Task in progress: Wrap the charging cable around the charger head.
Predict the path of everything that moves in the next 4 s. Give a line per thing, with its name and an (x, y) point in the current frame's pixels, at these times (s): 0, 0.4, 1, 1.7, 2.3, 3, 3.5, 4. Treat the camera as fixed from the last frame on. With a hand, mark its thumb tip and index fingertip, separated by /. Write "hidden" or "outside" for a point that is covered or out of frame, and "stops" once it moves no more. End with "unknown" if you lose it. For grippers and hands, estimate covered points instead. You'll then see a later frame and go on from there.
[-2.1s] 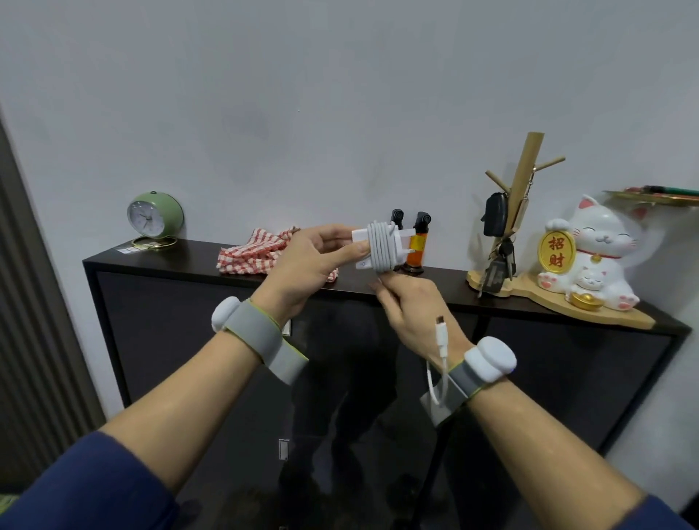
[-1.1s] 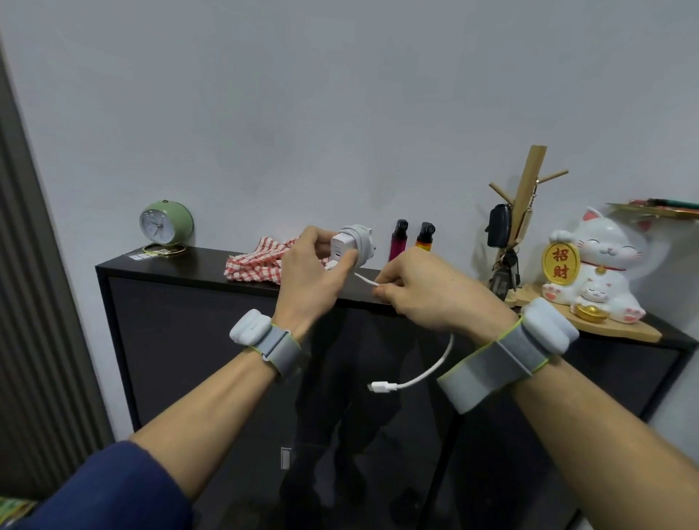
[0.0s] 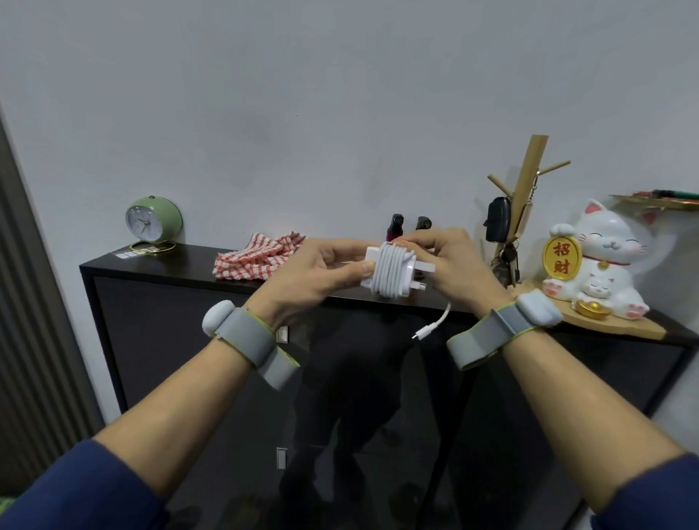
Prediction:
white charger with cable: (392, 271) (374, 254) (319, 241) (276, 233) (259, 258) (277, 256) stops
left hand: (369, 266)/(383, 250) (354, 252)/(362, 243) (311, 246)/(308, 228) (267, 245)/(263, 235) (249, 246)/(260, 243) (268, 233)/(265, 238) (268, 227)/(270, 238) (274, 228)/(273, 236)
right hand: (398, 247)/(389, 249) (386, 271)/(370, 274) (320, 279)/(327, 298) (292, 240)/(296, 247) (273, 239)/(277, 249) (285, 231)/(280, 210) (286, 239)/(274, 218) (289, 238)/(276, 219)

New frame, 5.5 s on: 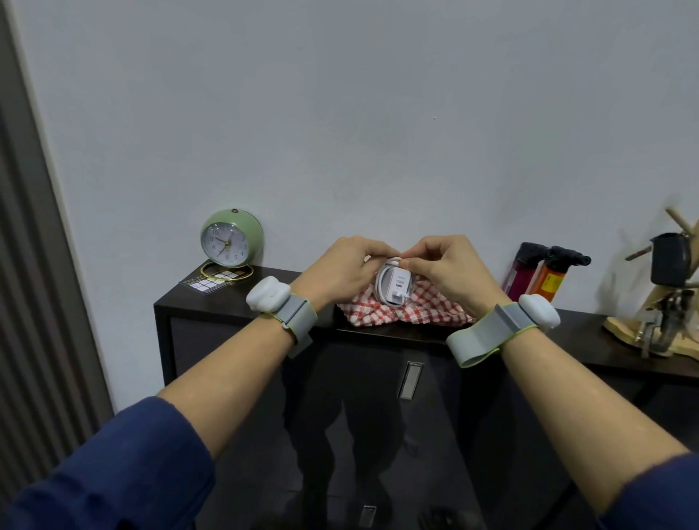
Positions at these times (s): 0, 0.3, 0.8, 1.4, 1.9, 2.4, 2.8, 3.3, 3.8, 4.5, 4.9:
white charger with cable: (393, 283) (393, 284) (391, 283) (394, 283) (396, 282) (401, 262) (408, 245) (411, 246) (378, 253) (304, 271) (305, 267)
left hand: (386, 253)/(401, 252) (383, 259)/(393, 259) (381, 258)/(392, 260) (380, 251)/(390, 258) (395, 260)/(405, 257) (394, 229)/(399, 234) (393, 210)/(398, 220) (400, 216)/(400, 219) (362, 225)/(360, 236) (313, 285)/(308, 248) (303, 271)/(306, 246)
right hand: (398, 262)/(400, 262) (400, 261)/(402, 262) (389, 268)/(411, 270) (397, 266)/(414, 268) (404, 270)/(409, 273) (414, 247)/(416, 245) (421, 231)/(421, 222) (420, 231)/(421, 216) (387, 233)/(388, 219) (309, 263)/(310, 258) (314, 274)/(315, 281)

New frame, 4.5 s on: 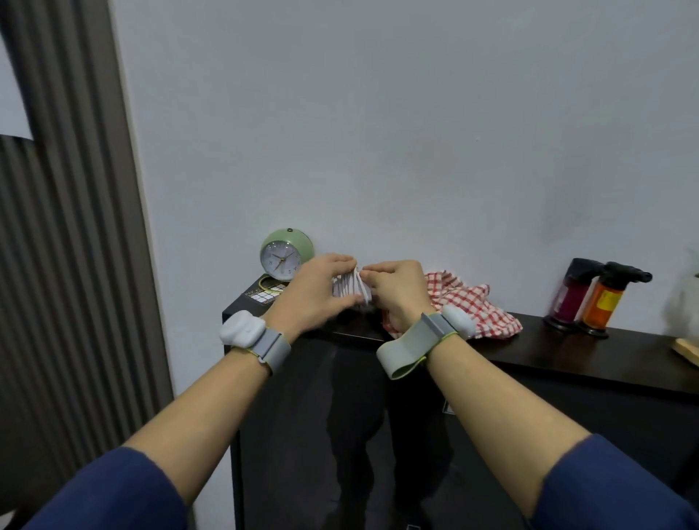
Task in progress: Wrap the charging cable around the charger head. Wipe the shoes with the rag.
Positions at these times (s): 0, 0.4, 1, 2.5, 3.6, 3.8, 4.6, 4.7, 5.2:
white charger with cable: (352, 285) (353, 281) (365, 280) hidden hidden hidden hidden hidden hidden
red and white checkered rag: (464, 304) (464, 304) (441, 302) outside outside outside outside outside outside
left hand: (361, 298)/(355, 263) (351, 285)/(354, 262) (372, 274)/(365, 268) outside outside outside outside outside outside
right hand: (357, 277)/(357, 273) (361, 288)/(361, 295) (397, 312)/(421, 317) outside outside outside outside outside outside

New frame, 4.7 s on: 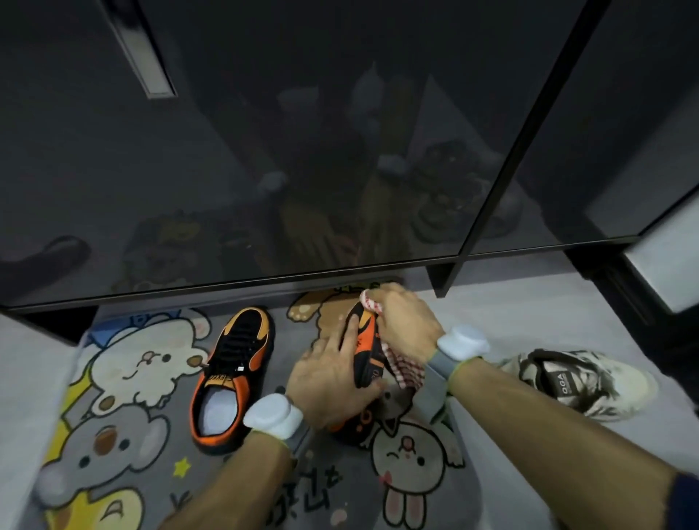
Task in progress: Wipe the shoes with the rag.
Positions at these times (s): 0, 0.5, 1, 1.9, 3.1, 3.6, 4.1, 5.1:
red and white checkered rag: (396, 355) (402, 365) (400, 357) (402, 364) (401, 376) (397, 364) (392, 378) (375, 353)
orange and black sneaker: (362, 361) (365, 361) (362, 359) (360, 357) (355, 358) (358, 359) (357, 361) (347, 362)
left hand: (389, 374)/(354, 308) (392, 386)/(355, 310) (392, 383)/(354, 310) (393, 382)/(351, 309) (386, 381)/(348, 308) (392, 383)/(337, 314) (394, 382)/(337, 316) (380, 382)/(334, 319)
right hand: (383, 317)/(362, 300) (395, 320)/(377, 318) (396, 312)/(381, 315) (405, 319)/(391, 316) (397, 324)/(393, 312) (383, 310)/(377, 304) (373, 321)/(373, 316) (375, 346)/(366, 329)

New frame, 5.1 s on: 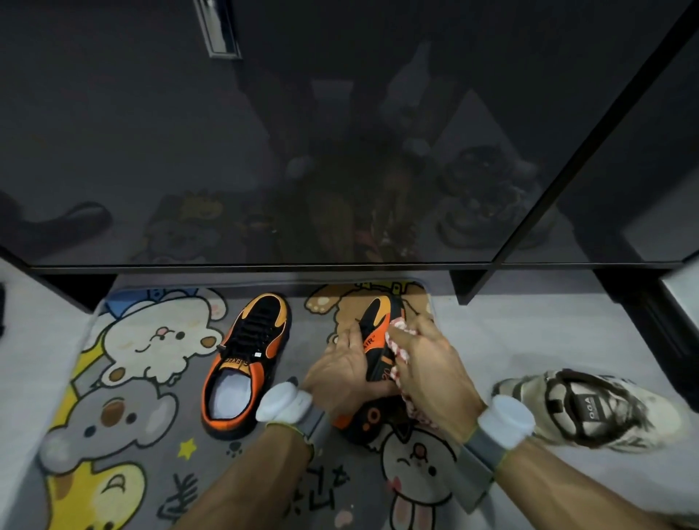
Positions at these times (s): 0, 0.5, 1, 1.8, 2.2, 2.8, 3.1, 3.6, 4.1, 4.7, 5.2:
red and white checkered rag: (400, 355) (409, 371) (413, 376) (412, 384) (415, 388) (397, 381) (387, 357) (396, 356) (401, 352) (388, 354) (377, 368)
orange and black sneaker: (374, 361) (373, 362) (372, 363) (373, 365) (376, 368) (376, 365) (375, 364) (376, 363) (375, 364) (365, 360) (355, 357)
left hand: (402, 385)/(356, 316) (402, 385)/(354, 317) (400, 390)/(355, 317) (401, 396)/(351, 316) (404, 398)/(352, 318) (400, 398)/(353, 322) (386, 386)/(351, 322) (396, 394)/(351, 328) (397, 393)/(345, 333) (379, 388)/(337, 344) (371, 389)/(325, 352)
right hand: (401, 348)/(391, 329) (405, 341)/(393, 319) (405, 336)/(395, 314) (401, 344)/(391, 312) (399, 339)/(393, 324) (390, 347)/(380, 340) (386, 369)/(372, 346) (399, 378)/(382, 345) (403, 370)/(391, 325) (388, 382)/(376, 352) (383, 393)/(366, 352)

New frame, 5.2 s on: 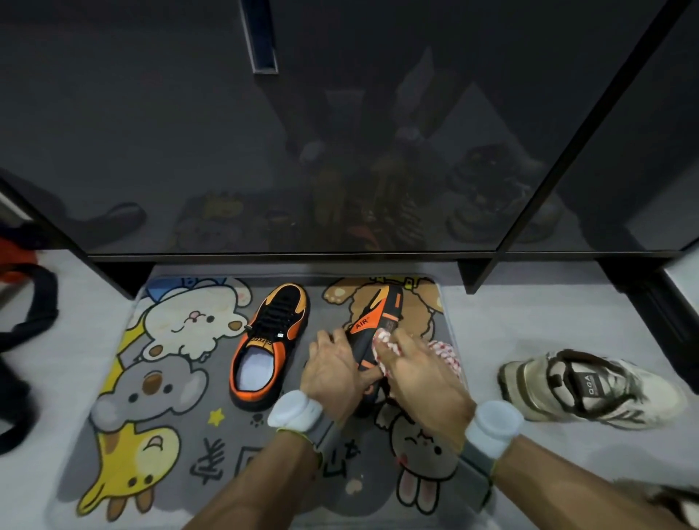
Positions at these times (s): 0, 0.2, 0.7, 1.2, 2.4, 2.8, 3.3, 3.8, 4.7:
red and white checkered rag: (389, 344) (396, 316) (398, 323) (398, 329) (399, 377) (454, 375) (410, 355) (408, 341) (425, 409)
orange and black sneaker: (369, 337) (372, 341) (373, 341) (372, 342) (366, 368) (365, 387) (375, 389) (373, 389) (388, 377)
left hand: (384, 365)/(342, 332) (395, 365)/(346, 335) (398, 369)/(351, 342) (394, 370)/(348, 344) (360, 353)/(346, 337) (365, 363)/(355, 345) (383, 355)/(374, 335) (388, 350)/(380, 333) (369, 351)/(370, 335)
right hand: (394, 366)/(379, 331) (388, 335)/(383, 311) (401, 342)/(385, 300) (397, 355)/(385, 315) (406, 367)/(393, 351) (409, 379)/(388, 337) (414, 379)/(392, 345) (404, 370)/(384, 345) (427, 354)/(404, 342)

